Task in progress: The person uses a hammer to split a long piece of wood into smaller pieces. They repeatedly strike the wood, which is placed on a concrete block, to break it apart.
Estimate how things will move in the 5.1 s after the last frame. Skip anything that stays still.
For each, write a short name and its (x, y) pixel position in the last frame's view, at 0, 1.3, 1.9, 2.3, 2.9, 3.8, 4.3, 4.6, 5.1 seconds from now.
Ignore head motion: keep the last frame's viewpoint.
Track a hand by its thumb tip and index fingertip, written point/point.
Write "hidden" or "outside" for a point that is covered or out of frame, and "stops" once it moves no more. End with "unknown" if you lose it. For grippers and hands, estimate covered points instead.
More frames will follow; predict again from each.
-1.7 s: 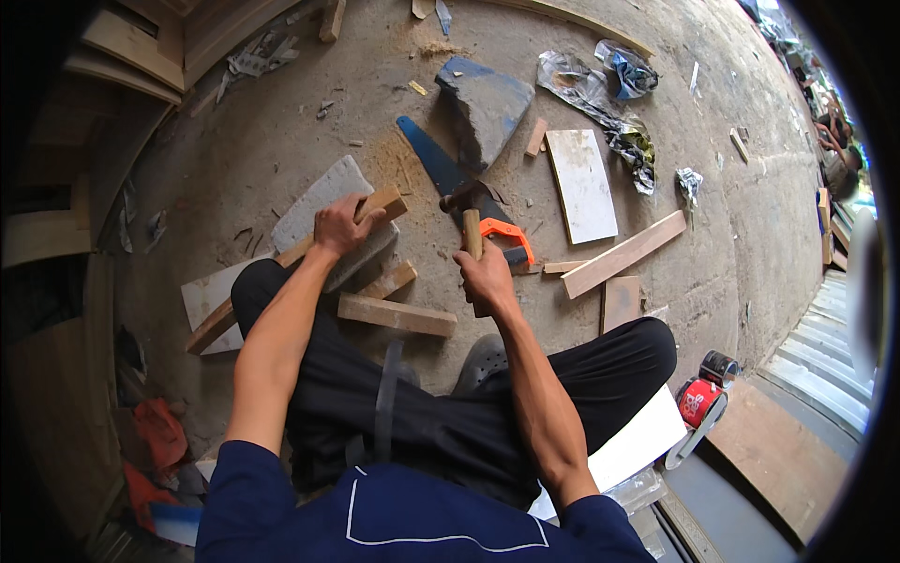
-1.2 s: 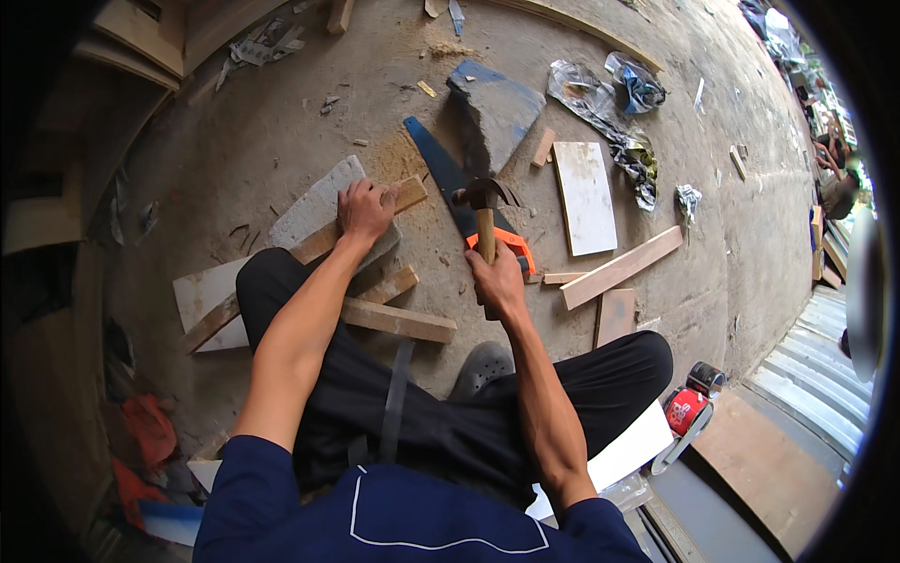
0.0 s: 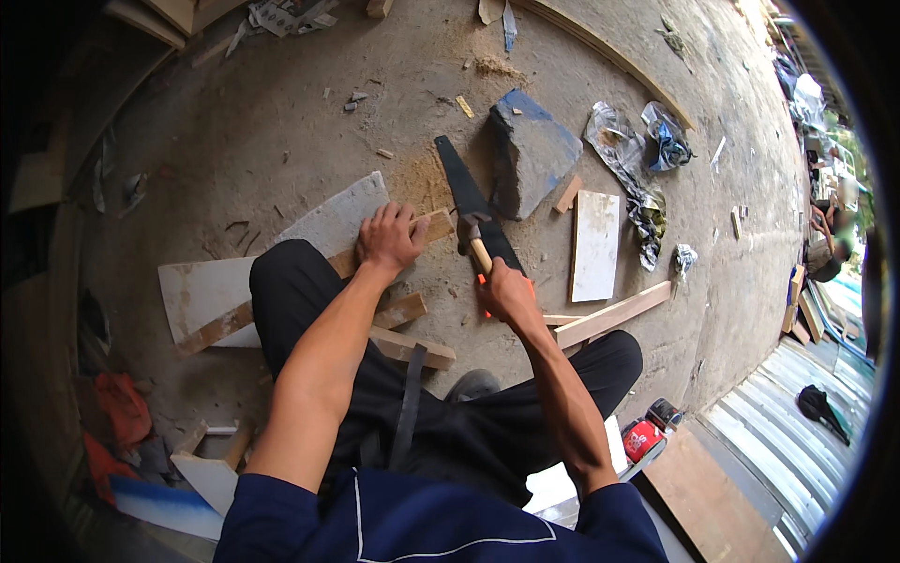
claw hammer with wooden handle: (481, 256) (501, 203) (506, 249) (519, 277) (508, 295) (483, 262) (488, 257) (474, 252) (493, 259)
long weathered wooden beam: (335, 267) (335, 264) (331, 261) (327, 246) (317, 259) (323, 257) stops
left hand: (424, 221)/(409, 219) (422, 219)/(404, 216) (428, 237)/(410, 212) (416, 203)/(391, 187) (409, 192)/(385, 192) (422, 215)/(399, 213) (422, 215)/(398, 214) (422, 214)/(397, 214) (428, 236)/(409, 209)
right hand: (486, 277)/(496, 270) (495, 230)/(507, 223) (496, 276)/(506, 270) (508, 303)/(514, 297) (496, 320)/(504, 308) (474, 282)/(483, 274) (479, 274)/(486, 269) (469, 270)/(477, 263) (481, 277)/(486, 272)

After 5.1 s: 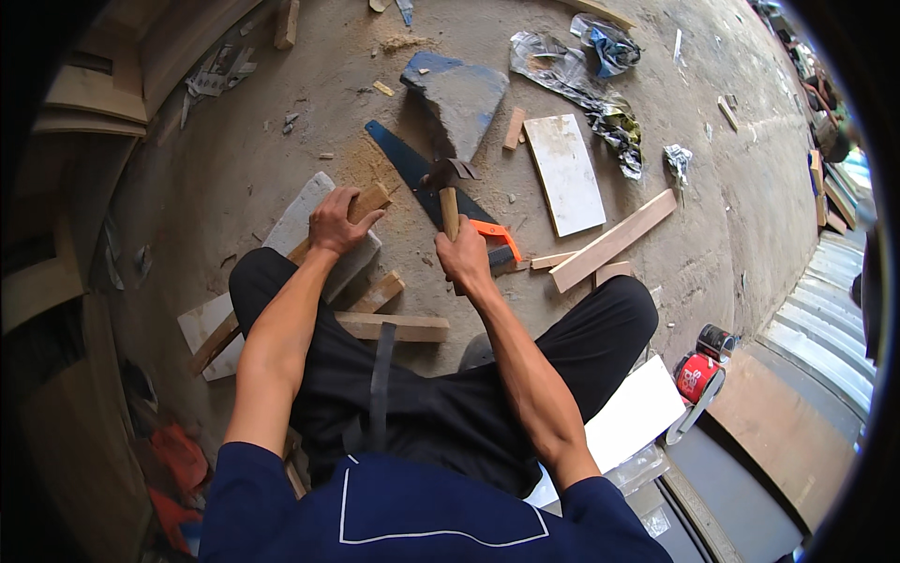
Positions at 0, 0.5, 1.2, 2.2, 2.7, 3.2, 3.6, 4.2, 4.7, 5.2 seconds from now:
claw hammer with wooden handle: (450, 214) (474, 251) (436, 237) (456, 253) (449, 259) (431, 274) (417, 278) (344, 343) stops
long weathered wooden beam: (294, 260) (283, 262) (281, 260) (280, 254) (284, 278) (268, 310) (250, 338) (269, 347) (274, 342) (285, 322)
left hand: (381, 212)/(358, 194) (364, 195)/(361, 190) (369, 191)/(354, 200) (365, 215)/(351, 190) (371, 222)/(352, 204) (345, 265)/(312, 245) (336, 314)/(291, 288) (366, 330)/(329, 305) (367, 303)/(337, 285) (360, 241)/(347, 236)
right hand: (442, 234)/(449, 230) (452, 251)/(460, 243) (429, 246)/(439, 242) (436, 257)/(442, 252) (436, 259)/(446, 255) (439, 284)/(448, 273) (437, 270)/(443, 264) (394, 318)/(391, 315) (395, 289)/(391, 285) (387, 232)/(393, 229)

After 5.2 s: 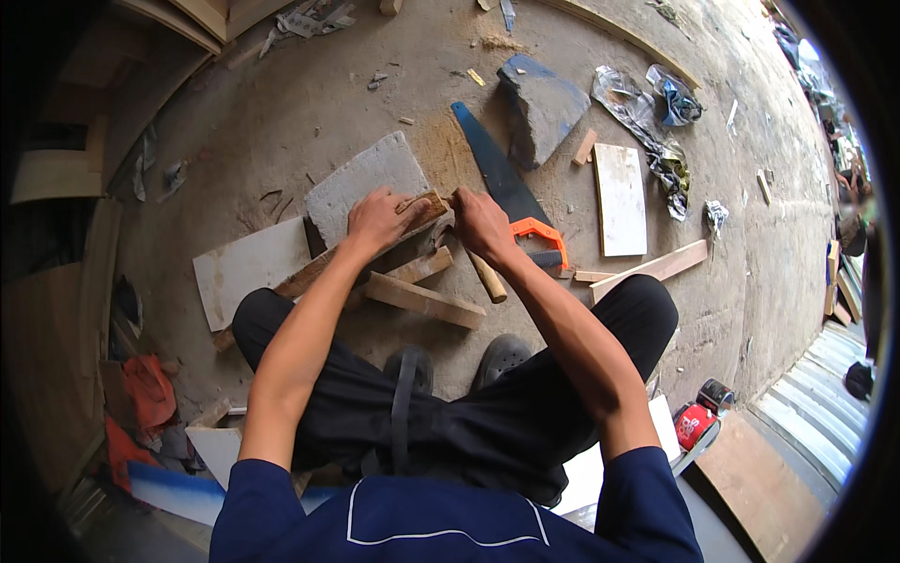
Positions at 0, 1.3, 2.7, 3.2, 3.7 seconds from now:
claw hammer with wooden handle: (480, 263) (491, 176) (443, 120) (425, 135) (421, 119)
long weathered wooden beam: (322, 266) (338, 250) (343, 248) stops
right hand: (455, 204)/(461, 204) (478, 230)/(489, 228) (472, 195)/(483, 199) (472, 201)/(489, 201) (465, 191)/(479, 194)

